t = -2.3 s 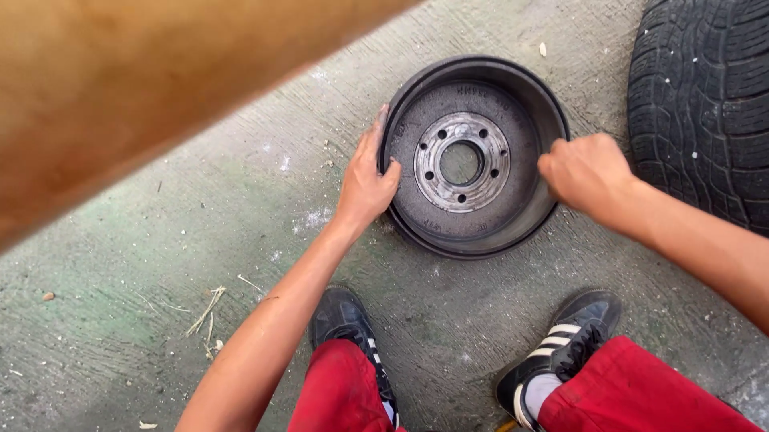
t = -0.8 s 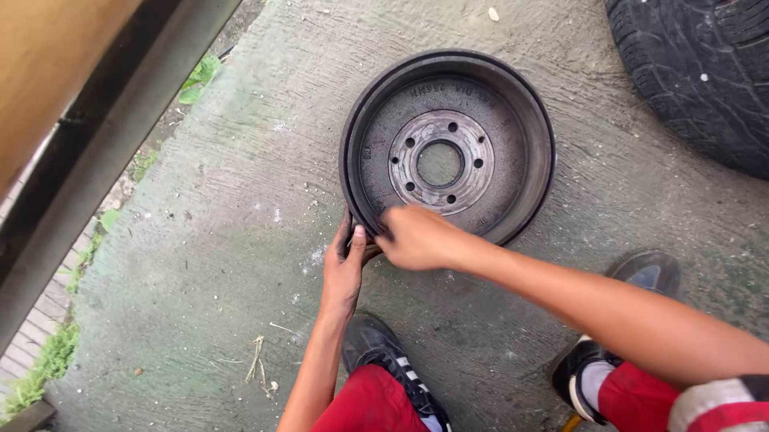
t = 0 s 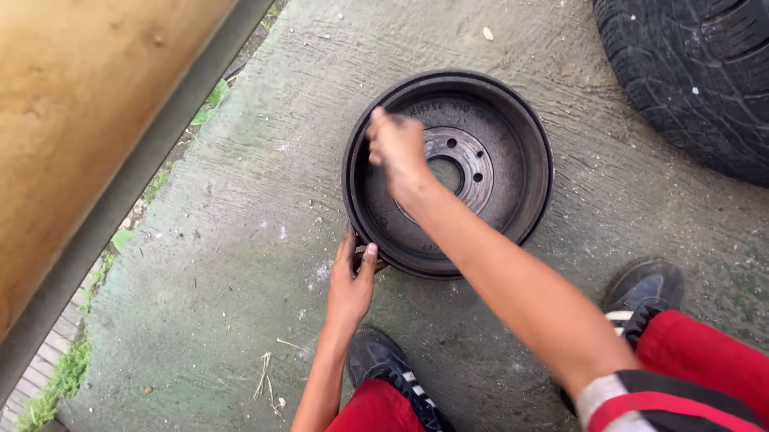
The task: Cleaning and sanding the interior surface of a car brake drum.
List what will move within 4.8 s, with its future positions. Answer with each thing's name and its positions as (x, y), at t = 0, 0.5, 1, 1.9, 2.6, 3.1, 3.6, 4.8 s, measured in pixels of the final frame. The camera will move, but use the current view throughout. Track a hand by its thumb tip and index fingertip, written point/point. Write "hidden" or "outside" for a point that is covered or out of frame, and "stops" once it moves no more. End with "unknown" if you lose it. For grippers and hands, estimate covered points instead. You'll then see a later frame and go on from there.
small folded piece of reddish-brown sandpaper: (394, 119) (420, 106) hidden hidden hidden (383, 180) (384, 173) (489, 122)
left hand: (374, 246)/(359, 223) (375, 248)/(354, 222) (379, 247)/(354, 220) (378, 251)/(355, 226) (379, 254)/(356, 228) (383, 250)/(356, 223) (383, 250)/(359, 224) (351, 372)/(318, 349)
right hand: (365, 129)/(365, 149) (385, 117)/(383, 137) (396, 115)/(401, 127) (415, 104)/(412, 115) (383, 144)/(381, 162) (392, 154)/(389, 161) (381, 184)/(385, 195) (495, 130)/(502, 127)

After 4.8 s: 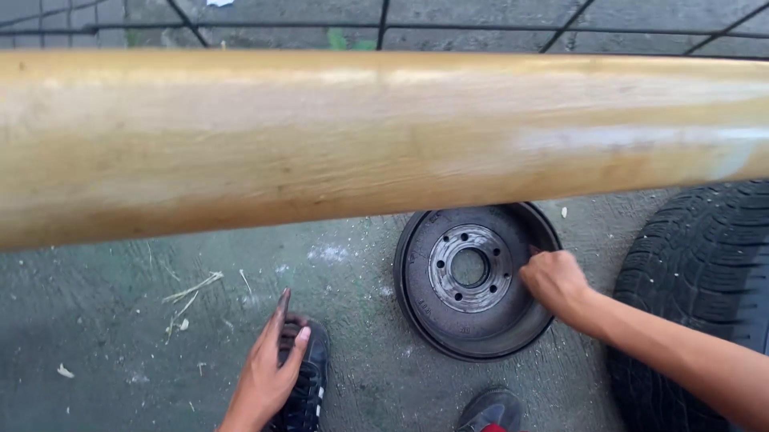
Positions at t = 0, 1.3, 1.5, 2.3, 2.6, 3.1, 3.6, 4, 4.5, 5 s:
small folded piece of reddish-brown sandpaper: (533, 253) (532, 230) (542, 236) (518, 217) (526, 234) (522, 216) (539, 252) (540, 257) (528, 228) (523, 225)
left hand: (304, 335)/(283, 291) (316, 331)/(302, 290) (321, 328)/(308, 289) (328, 323)/(318, 287) (327, 324)/(316, 283) (320, 329)/(307, 287) (315, 331)/(299, 285) (313, 331)/(295, 287) (310, 329)/(292, 286) (311, 325)/(293, 282)
right hand: (533, 261)/(536, 264) (545, 229)/(556, 226) (538, 236)/(553, 219) (521, 224)/(532, 187) (523, 235)/(528, 186) (522, 228)/(528, 159) (532, 252)/(542, 183) (536, 253)/(550, 185) (523, 237)/(530, 168) (523, 235)/(530, 164)

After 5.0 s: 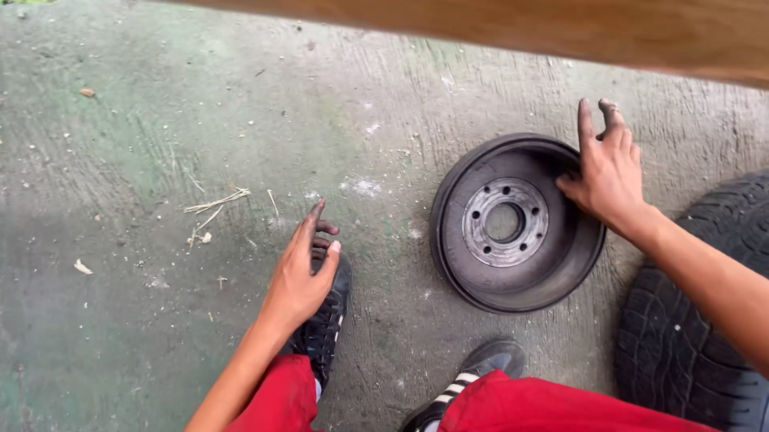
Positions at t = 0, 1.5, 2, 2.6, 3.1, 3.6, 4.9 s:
small folded piece of reddish-brown sandpaper: (568, 179) hidden hidden hidden hidden hidden (608, 201)
left hand: (335, 247)/(321, 201) (338, 251)/(324, 203) (342, 248)/(327, 200) (349, 247)/(333, 202) (344, 247)/(324, 197) (341, 249)/(319, 199) (329, 246)/(302, 194)
right hand: (563, 191)/(596, 110) (558, 239)/(628, 192) (569, 251)/(621, 212) (586, 229)/(647, 168) (581, 198)/(638, 127) (568, 169)/(601, 80) (582, 215)/(647, 145)

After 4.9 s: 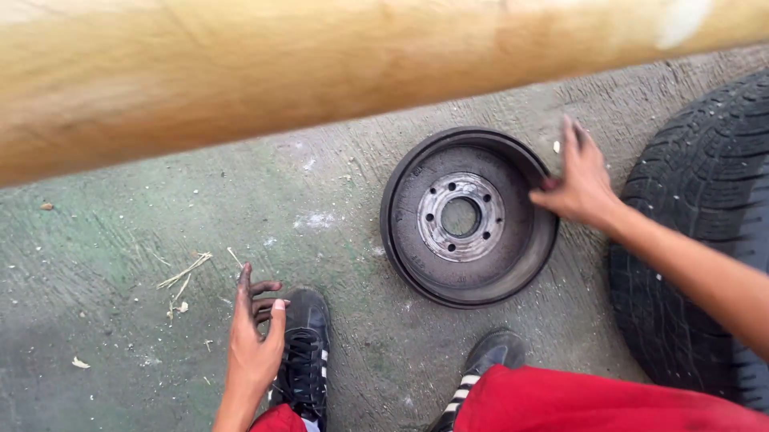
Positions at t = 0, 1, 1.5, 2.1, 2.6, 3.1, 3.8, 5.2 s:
small folded piece of reddish-brown sandpaper: (548, 184) (512, 154) (529, 234) hidden hidden hidden hidden hidden
left hand: (281, 305)/(244, 264) (282, 304)/(247, 262) (293, 299)/(267, 254) (401, 259)/(418, 228) (401, 276)/(408, 260) (423, 317)/(432, 290) (422, 295)/(401, 224) (380, 283)/(386, 233)
right hand: (530, 203)/(562, 122) (509, 173)/(524, 112) (512, 235)/(557, 190) (524, 291)/(525, 274) (523, 286)/(531, 267) (501, 285)/(500, 279) (511, 339)/(503, 312) (428, 320)/(441, 264)

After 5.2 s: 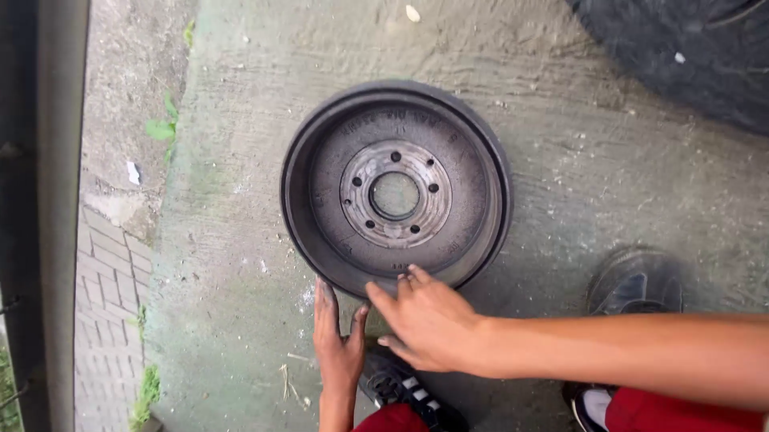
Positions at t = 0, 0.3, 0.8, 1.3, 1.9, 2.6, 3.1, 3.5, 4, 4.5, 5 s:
small folded piece of reddish-brown sandpaper: hidden hidden hidden hidden hidden hidden hidden hidden (583, 399) (526, 244) (433, 148)
right hand: (385, 345)/(371, 279) (319, 345)/(328, 266) (298, 334)/(306, 239) (280, 294)/(302, 203) (258, 278)/(297, 192) (329, 284)/(346, 226) (389, 314)/(399, 289) (589, 410)/(557, 375) (595, 424)/(586, 394) (535, 265)/(530, 231) (441, 157)/(442, 127)

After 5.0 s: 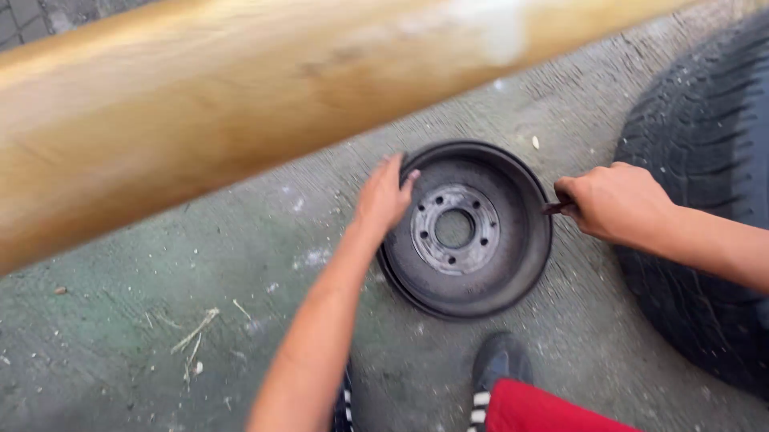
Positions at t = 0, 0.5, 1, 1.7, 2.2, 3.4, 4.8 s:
small folded piece of reddish-brown sandpaper: (556, 208) (501, 167) (504, 162) (493, 162) (478, 146) (542, 205) (529, 210)
left hand: (422, 179)/(399, 147) (409, 163)/(398, 150) (415, 165)/(408, 151) (407, 152)/(400, 141) (409, 160)/(403, 148) (405, 157)/(399, 145) (394, 165)/(389, 159)
right hand: (563, 213)/(568, 202) (496, 169)/(487, 137) (505, 170)/(491, 128) (486, 162)/(470, 104) (487, 157)/(491, 127) (519, 190)/(522, 119) (502, 194)/(502, 113)

